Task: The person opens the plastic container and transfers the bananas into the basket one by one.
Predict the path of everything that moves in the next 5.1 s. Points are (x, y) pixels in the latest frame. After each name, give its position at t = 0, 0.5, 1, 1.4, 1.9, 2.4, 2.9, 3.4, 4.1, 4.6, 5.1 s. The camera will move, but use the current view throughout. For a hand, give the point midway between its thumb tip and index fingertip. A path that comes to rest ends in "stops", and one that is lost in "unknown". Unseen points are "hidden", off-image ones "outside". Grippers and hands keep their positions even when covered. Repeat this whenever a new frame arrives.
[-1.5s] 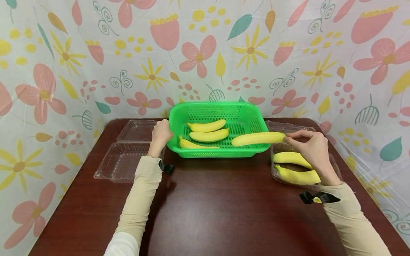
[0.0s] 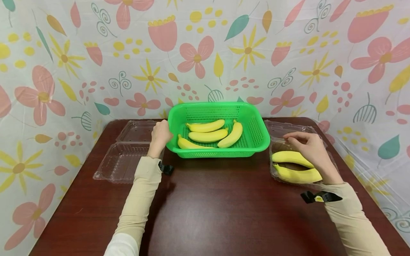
yellow banana: (302, 177) (302, 177) (302, 177) (302, 177) (299, 177) (298, 176) (297, 175) (297, 176) (294, 172) (294, 169) (293, 165)
right hand: (294, 138) (297, 146) (300, 157) (303, 166) (304, 172) (306, 175) (303, 176) (301, 176) (299, 172) (299, 170) (299, 166)

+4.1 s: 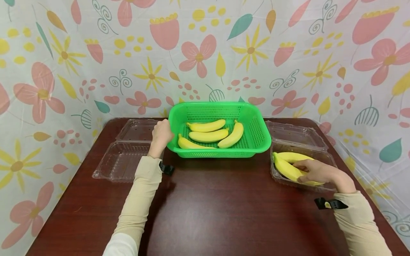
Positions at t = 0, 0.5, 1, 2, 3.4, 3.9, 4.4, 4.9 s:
yellow banana: (295, 174) (295, 171) (294, 168) (293, 160) (286, 149) (275, 146) (263, 141) (248, 139)
right hand: (300, 174) (300, 172) (300, 168) (299, 162) (293, 152) (283, 148) (273, 144) (261, 140)

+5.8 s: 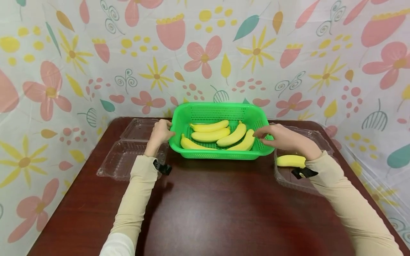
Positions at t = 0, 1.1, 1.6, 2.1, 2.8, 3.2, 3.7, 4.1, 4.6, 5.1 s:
yellow banana: (296, 161) (296, 161) (304, 162) (305, 162) (306, 163) (305, 165) (303, 165) (303, 164) (306, 159) (313, 151)
right hand: (264, 139) (300, 169) (303, 165) (306, 163) (305, 163) (305, 166) (305, 166) (306, 165) (309, 159) (314, 149)

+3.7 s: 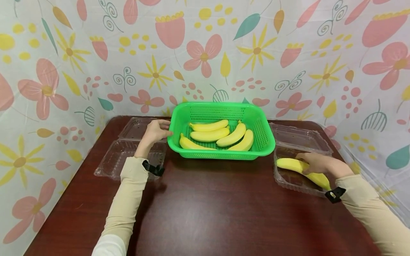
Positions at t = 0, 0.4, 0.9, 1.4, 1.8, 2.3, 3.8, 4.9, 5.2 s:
yellow banana: (304, 168) (304, 167) (309, 161) (314, 152) (312, 149) (307, 144) (280, 135) (263, 130) (259, 128)
right hand: (305, 167) (305, 165) (309, 159) (313, 149) (311, 147) (307, 143) (282, 135) (265, 129) (261, 127)

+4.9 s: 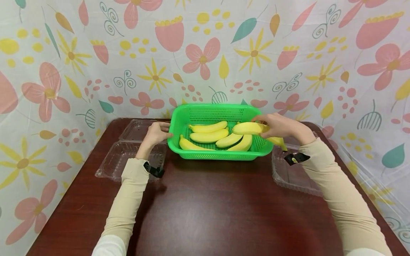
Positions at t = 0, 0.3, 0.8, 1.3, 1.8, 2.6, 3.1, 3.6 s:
yellow banana: (261, 130) (257, 129) (255, 128) (255, 128) (254, 129) (247, 131) (242, 133) hidden
right hand: (263, 130) (259, 128) (256, 127) (256, 128) (255, 128) (248, 131) (244, 133) unknown

